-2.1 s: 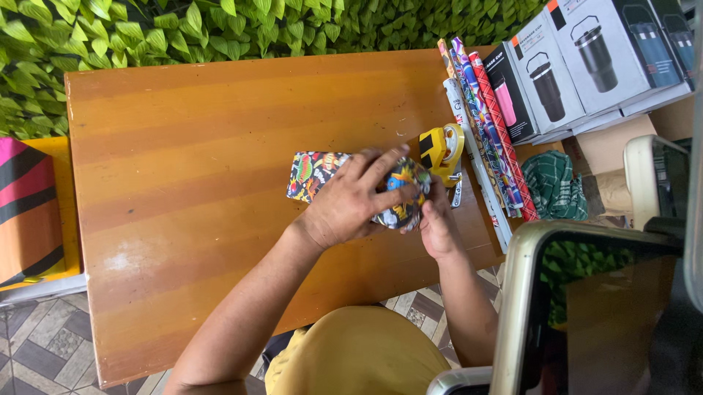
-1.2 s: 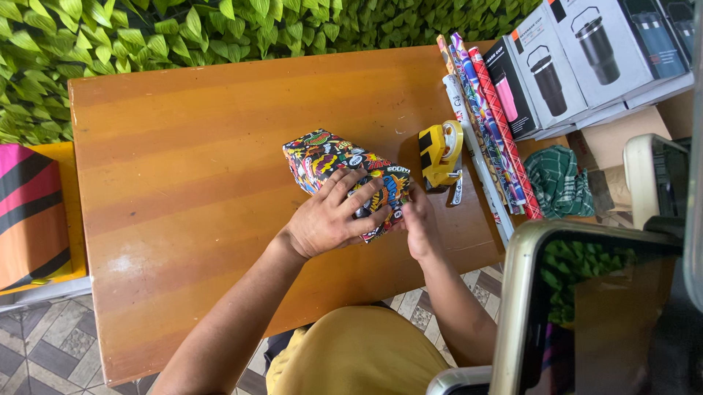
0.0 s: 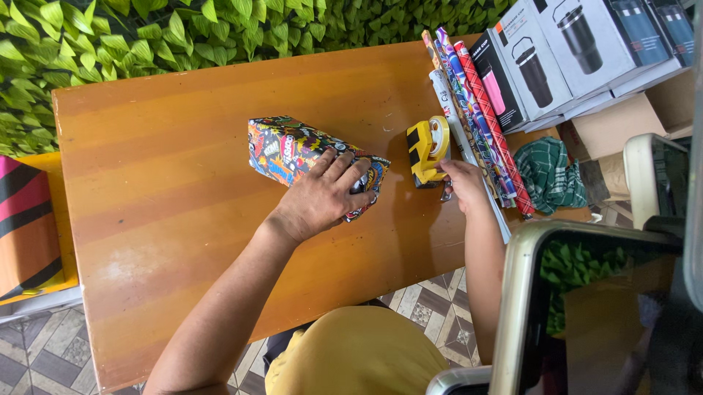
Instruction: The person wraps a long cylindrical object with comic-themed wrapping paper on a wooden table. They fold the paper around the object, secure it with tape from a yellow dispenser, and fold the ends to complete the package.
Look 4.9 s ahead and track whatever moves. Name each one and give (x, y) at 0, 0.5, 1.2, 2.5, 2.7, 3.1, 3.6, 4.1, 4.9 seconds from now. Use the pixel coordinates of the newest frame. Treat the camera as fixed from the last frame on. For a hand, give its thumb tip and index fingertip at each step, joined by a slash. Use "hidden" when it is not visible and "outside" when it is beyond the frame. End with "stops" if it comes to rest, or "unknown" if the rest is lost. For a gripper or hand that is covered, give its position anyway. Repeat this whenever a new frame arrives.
long package in comic-print wrapping paper: (316, 163) (311, 158) (321, 164) (322, 165) (318, 167) (318, 165) (320, 156) (317, 157) (309, 179)
left hand: (349, 199)/(372, 192) (349, 195)/(370, 187) (336, 213)/(369, 169) (337, 217)/(369, 186) (339, 215)/(369, 185) (350, 203)/(367, 188) (358, 205)/(375, 193) (359, 211)/(374, 201) (360, 222)/(365, 194)
right hand: (443, 161)/(437, 168) (454, 165)/(451, 167) (447, 177)/(446, 179) (398, 206)/(396, 208) (385, 201)/(382, 204) (383, 205)/(377, 210) (383, 206)/(380, 212) (379, 210)/(384, 223) (374, 199)/(382, 192)

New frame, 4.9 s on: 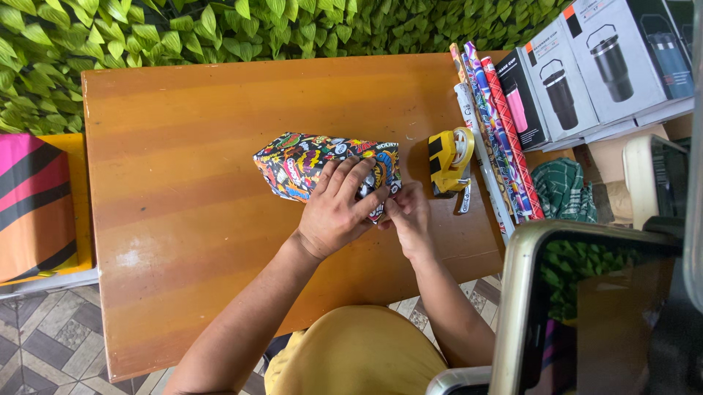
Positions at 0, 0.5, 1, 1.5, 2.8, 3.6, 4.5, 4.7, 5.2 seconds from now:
long package in comic-print wrapping paper: (327, 172) (298, 210) (284, 221) (275, 229) (287, 204) (291, 208) (300, 208) (300, 204) (282, 207)
left hand: (375, 217)/(384, 189) (362, 224)/(370, 166) (353, 209)/(346, 150) (347, 216)/(338, 155) (235, 214)/(208, 182) (194, 199)/(206, 169) (230, 188)/(223, 165) (253, 190)/(210, 159) (297, 202)/(270, 165)
right hand: (388, 197)/(395, 192) (374, 204)/(371, 172) (371, 188)/(361, 165) (355, 208)/(355, 194) (365, 190)/(356, 178) (379, 153)/(349, 138) (371, 161)/(354, 140) (353, 160)/(363, 124) (313, 203)/(304, 166)

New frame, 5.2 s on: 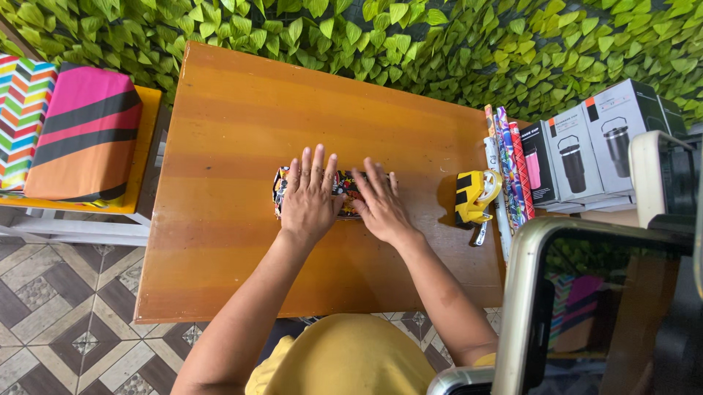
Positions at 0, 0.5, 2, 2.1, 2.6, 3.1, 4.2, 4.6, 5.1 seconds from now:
long package in comic-print wrapping paper: (335, 194) (341, 194) (337, 194) (340, 193) (342, 200) (348, 173) (350, 178) (355, 192) (352, 198)
left hand: (344, 196)/(333, 157) (304, 164)/(288, 135) (327, 167)/(310, 133) (339, 177)/(325, 143) (301, 160)/(277, 137) (316, 180)/(311, 167) (336, 183)/(334, 150) (342, 222)/(353, 184) (349, 214)/(344, 172)
right hand: (354, 202)/(357, 168) (398, 171)/(406, 148) (375, 174)/(381, 145) (367, 184)/(369, 158) (387, 177)/(395, 157) (385, 184)/(395, 164) (360, 181)/(368, 155) (361, 217)/(364, 184) (360, 208)/(362, 176)

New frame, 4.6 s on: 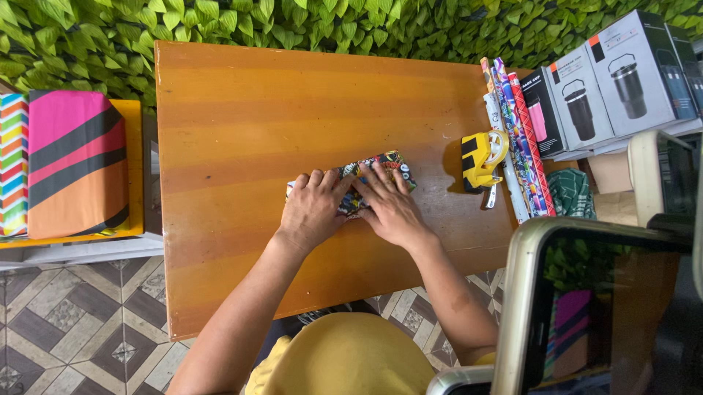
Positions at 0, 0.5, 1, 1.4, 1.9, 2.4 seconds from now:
long package in comic-print wrapping paper: (350, 188) (349, 195) (339, 205) (332, 197) (105, 208) outside
left hand: (342, 220)/(347, 179) (348, 211)/(335, 169) (296, 198)/(251, 168) (273, 212)/(252, 187) (89, 268)/(54, 261) outside
right hand: (360, 211)/(359, 177) (359, 202)/(354, 168) (373, 172)/(383, 138) (385, 165)/(389, 145) (219, 190)/(230, 144) (135, 286)/(101, 254)

